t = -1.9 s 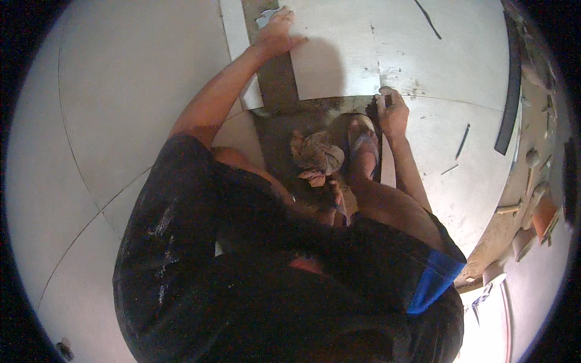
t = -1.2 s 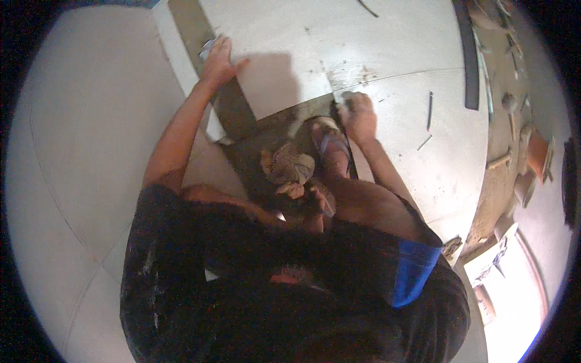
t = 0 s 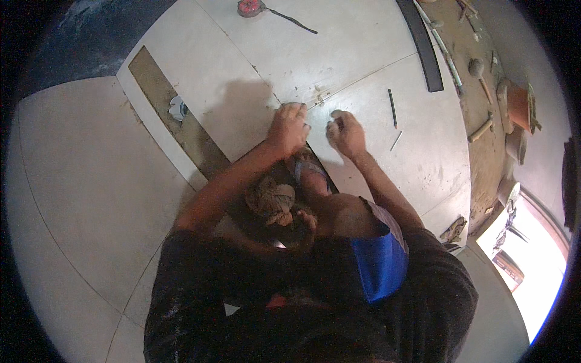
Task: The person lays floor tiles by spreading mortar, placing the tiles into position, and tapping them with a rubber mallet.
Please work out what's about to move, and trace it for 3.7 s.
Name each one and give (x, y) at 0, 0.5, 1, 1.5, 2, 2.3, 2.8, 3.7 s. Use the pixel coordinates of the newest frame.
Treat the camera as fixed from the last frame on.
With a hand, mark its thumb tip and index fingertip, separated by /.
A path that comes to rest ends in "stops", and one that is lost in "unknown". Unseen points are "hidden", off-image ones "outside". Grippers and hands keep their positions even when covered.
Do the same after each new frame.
metal scraper with green-tipped handle: (339, 122) (369, 123) (382, 205) (389, 234) (402, 192) (426, 226) (438, 142) (425, 36)
left hand: (307, 127)/(302, 105) (320, 129)/(308, 110) (312, 128)/(303, 114) (305, 121)/(300, 109) (311, 126)/(305, 114) (314, 130)/(305, 123) (306, 215)/(296, 208) (440, 182)/(428, 180)
right hand: (333, 125)/(336, 116) (362, 124)/(366, 117) (382, 210)/(386, 205) (391, 236)/(391, 238) (400, 191)/(403, 190) (424, 232)/(428, 228) (488, 295)/(490, 292) (437, 47)/(434, 42)

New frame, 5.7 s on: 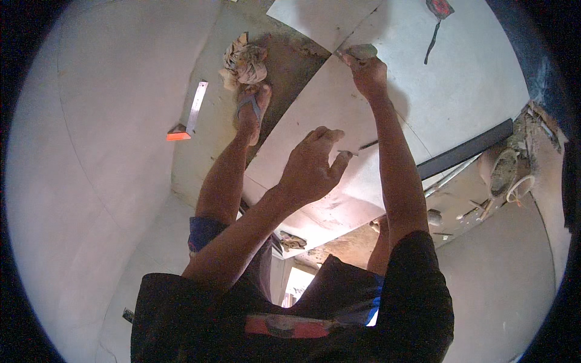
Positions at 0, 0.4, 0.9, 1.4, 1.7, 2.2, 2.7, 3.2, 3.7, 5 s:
rubber mallet with wooden handle: (434, 218) (434, 218) (434, 218) (434, 218) (434, 218) (425, 223) (475, 170) (399, 37) (367, 40) (368, 38)
metal scraper with green-tipped handle: (360, 54) (358, 55) (347, 63) (321, 48) (321, 48) (296, 36) (312, 56) (334, 90) (334, 104) (338, 103)
left hand: (348, 155)/(342, 136) (351, 154)/(343, 133) (350, 150)/(344, 130) (323, 123)/(317, 103) (316, 101)/(303, 75) (339, 59)/(340, 51) (350, 63)/(347, 66) (355, 76)/(349, 75) (355, 83)/(348, 81) (354, 89)/(348, 85)
right hand: (348, 54)/(349, 51) (345, 58)/(351, 54) (340, 62)/(345, 53) (417, 137)/(423, 133) (429, 219)/(431, 221) (420, 220)/(422, 223) (455, 180)/(464, 174) outside (388, 11)/(387, 5) (392, 8)/(388, 1)

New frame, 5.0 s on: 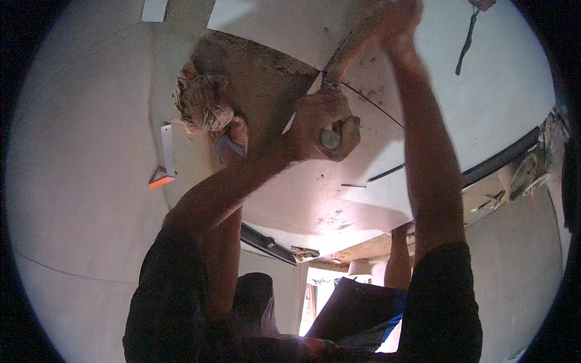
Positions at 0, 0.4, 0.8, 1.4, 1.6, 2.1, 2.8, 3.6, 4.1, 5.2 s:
rubber mallet with wooden handle: (361, 38) (357, 41) (361, 37) (354, 36) (429, 33) (479, 176) (455, 156) (454, 154) hidden hidden
metal scraper with green-tipped handle: (330, 135) (330, 139) (331, 137) (324, 137) (325, 136) (367, 147) hidden hidden hidden hidden
left hand: (351, 132)/(341, 130) (354, 128)/(344, 127) (352, 130)/(341, 130) (351, 127)/(341, 126) (347, 132)/(339, 126) (464, 197)/(471, 203) unknown
right hand: outside outside outside outside (457, 2)/outside (444, 150)/(442, 149) (416, 149)/(422, 154) (418, 153)/(421, 151) (516, 108)/(506, 108) unknown

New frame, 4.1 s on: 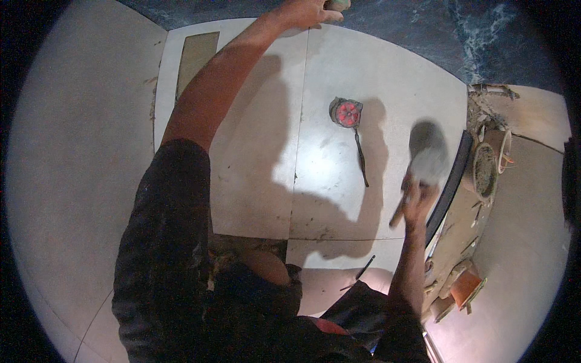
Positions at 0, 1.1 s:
rubber mallet with wooden handle: (422, 174) (369, 18)
right hand: (410, 175)/(408, 176) (370, 4)/outside

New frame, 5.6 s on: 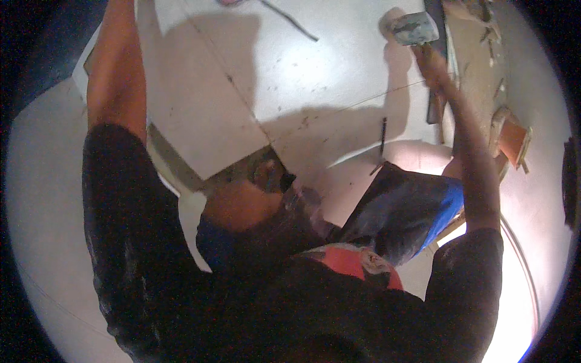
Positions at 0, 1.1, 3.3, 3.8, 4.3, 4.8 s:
rubber mallet with wooden handle: (418, 38) (472, 49) (266, 187) (291, 176) (355, 155) (424, 152)
metal scraper with green-tipped handle: hidden outside hidden hidden hidden (176, 154)
right hand: (408, 46)/(410, 41) (468, 59)/(465, 59) (291, 204)/(279, 187) (303, 195)/(307, 184) (367, 178)/(367, 171) (435, 178)/(431, 166)

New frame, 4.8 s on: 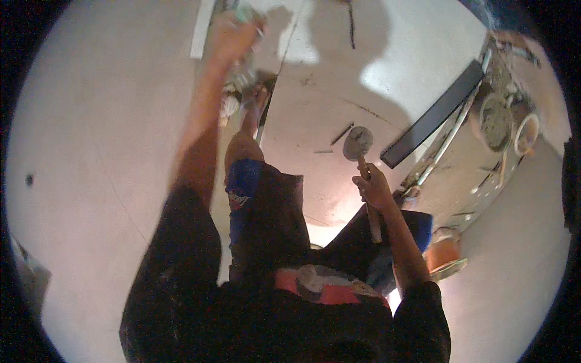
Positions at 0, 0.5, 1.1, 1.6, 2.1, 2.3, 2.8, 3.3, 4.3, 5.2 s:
rubber mallet with wooden handle: (360, 156) (271, 88) (244, 87) (251, 94) (263, 113) (303, 132) (379, 189) (375, 184) (375, 176) (348, 84)
metal scraper with green-tipped handle: (245, 27) (263, 128) (274, 159) (270, 162) (268, 161) (271, 134) (270, 137) (301, 117) (331, 106) (313, 105)
left hand: (260, 22)/(258, 29) (278, 131)/(274, 127) (289, 132)/(284, 126) (287, 137)/(281, 130) (279, 139)/(278, 135) (279, 138)/(278, 132) (288, 123)/(283, 109) (320, 109)/(323, 90) (320, 102)/(314, 86) (280, 37)/(249, 19)
right hand: (354, 177)/(358, 170) (288, 98)/(276, 87) (253, 77)/(248, 78) (266, 92)/(258, 93) (278, 129)/(271, 115) (310, 153)/(317, 146) (374, 207)/(373, 203) (368, 201)/(368, 200) (377, 195)/(371, 194) (342, 113)/(352, 103)

